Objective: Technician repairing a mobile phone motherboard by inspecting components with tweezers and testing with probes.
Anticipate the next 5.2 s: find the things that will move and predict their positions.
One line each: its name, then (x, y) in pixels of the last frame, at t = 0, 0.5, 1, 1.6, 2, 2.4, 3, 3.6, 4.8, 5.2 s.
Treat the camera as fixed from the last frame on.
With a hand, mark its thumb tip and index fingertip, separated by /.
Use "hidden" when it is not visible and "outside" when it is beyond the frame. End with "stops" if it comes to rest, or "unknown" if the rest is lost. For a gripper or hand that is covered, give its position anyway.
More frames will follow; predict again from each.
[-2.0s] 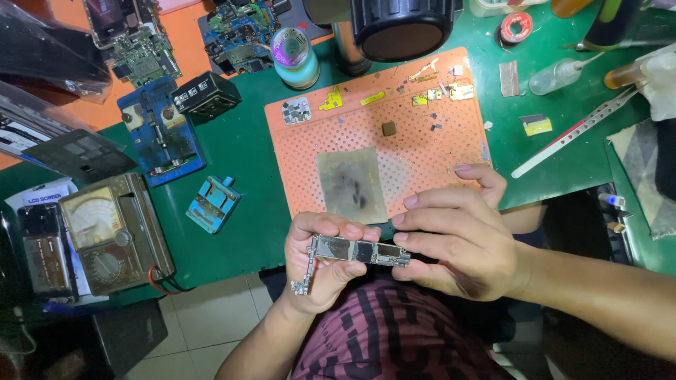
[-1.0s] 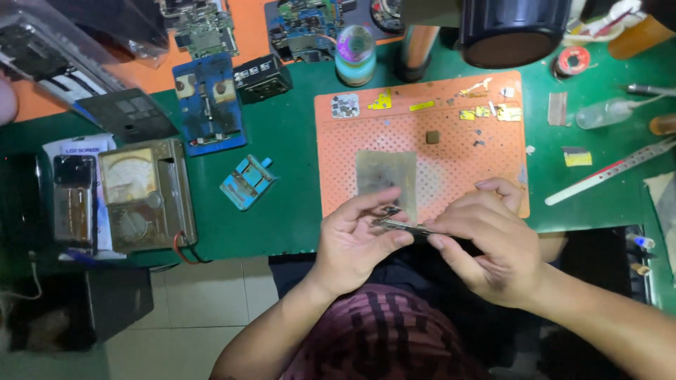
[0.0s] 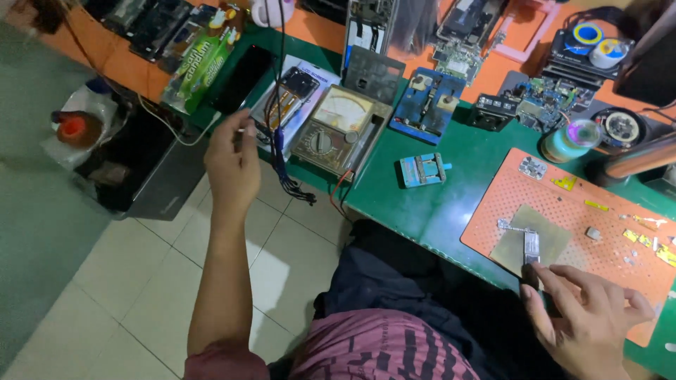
blue multi-lead power cable: (280, 164) (280, 164) (250, 171) (269, 205) (405, 209) (435, 209) (427, 209) (421, 218) (410, 225) (415, 224)
left hand: (250, 129)/(248, 111) (268, 125)/(258, 97) (260, 162)/(250, 165) (291, 250)/(293, 270) (449, 212)/(481, 225) (488, 209)/(514, 225) (485, 204)/(506, 222) (487, 213)/(507, 231) (484, 222)/(498, 239) (475, 218)/(495, 234)
right hand: (527, 282)/(538, 269) (535, 272)/(536, 260) (535, 285)/(530, 260) (546, 287)/(556, 274) (617, 313)/(562, 271) (605, 298)/(555, 274) (580, 296)/(552, 274) (582, 306)/(571, 297) (559, 304)/(553, 307) (551, 309)/(555, 307)

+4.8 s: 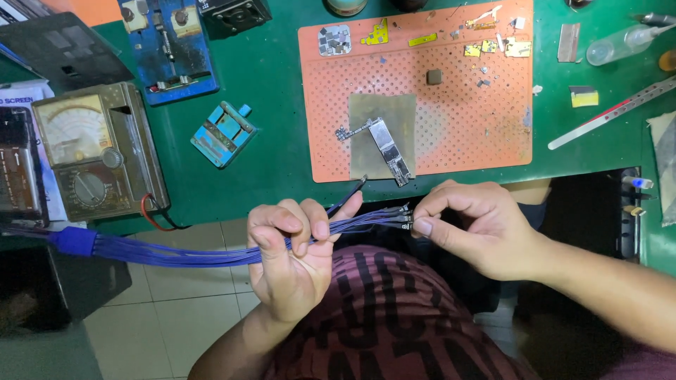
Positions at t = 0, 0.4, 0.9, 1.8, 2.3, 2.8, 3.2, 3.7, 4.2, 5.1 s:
blue multi-lead power cable: (217, 258) (219, 254) (221, 248) (230, 234) (233, 221) (234, 211) (236, 220) (235, 229) (242, 242) (232, 230)
left hand: (256, 231)/(293, 231) (248, 230)/(284, 230) (244, 223)/(283, 224) (245, 212)/(278, 216) (236, 204)/(258, 219) (241, 193)/(258, 204) (247, 200)/(273, 212) (254, 214)/(281, 231) (299, 263)/(306, 232) (275, 233)/(283, 224)
right hand: (418, 227)/(417, 231) (410, 241)/(414, 236) (411, 241)/(416, 237) (420, 235)/(414, 228) (414, 239)/(418, 230) (415, 242)/(413, 229) (414, 261)/(404, 234) (418, 245)/(412, 245) (424, 236)/(421, 240) (412, 225)/(414, 234)

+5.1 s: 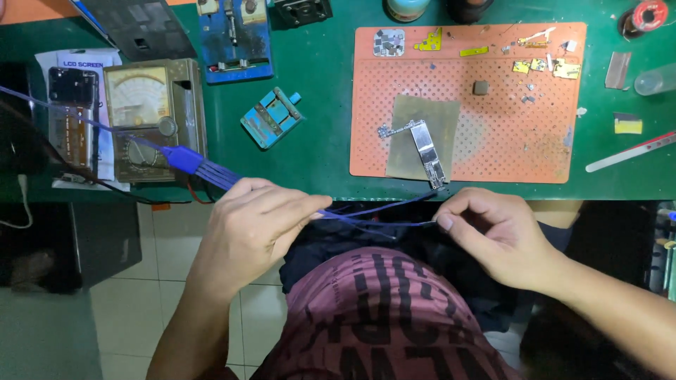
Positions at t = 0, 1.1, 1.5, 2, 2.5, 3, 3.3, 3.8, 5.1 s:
L-shaped phone motherboard: (427, 153) (424, 149) (420, 139) (415, 132) (415, 132) (417, 130) (417, 130) (425, 139) (431, 141)
blue multi-lead power cable: (275, 201) (270, 191) (262, 177) (268, 170) (273, 167) (272, 168) (272, 170) (259, 226) (268, 211)
left hand: (315, 209)/(325, 201) (388, 197)/(394, 181) (386, 150)/(392, 137) (396, 152)/(396, 141) (403, 153)/(403, 144) (404, 152)/(402, 145) (403, 152)/(403, 147) (413, 183)/(410, 183) (423, 180)/(418, 173)
right hand: (445, 220)/(445, 230) (437, 200)/(441, 178) (419, 166)/(446, 163) (414, 160)/(434, 152) (412, 178)/(417, 160) (412, 172)/(417, 152) (415, 169)/(416, 149) (428, 197)/(426, 176) (438, 201)/(444, 186)

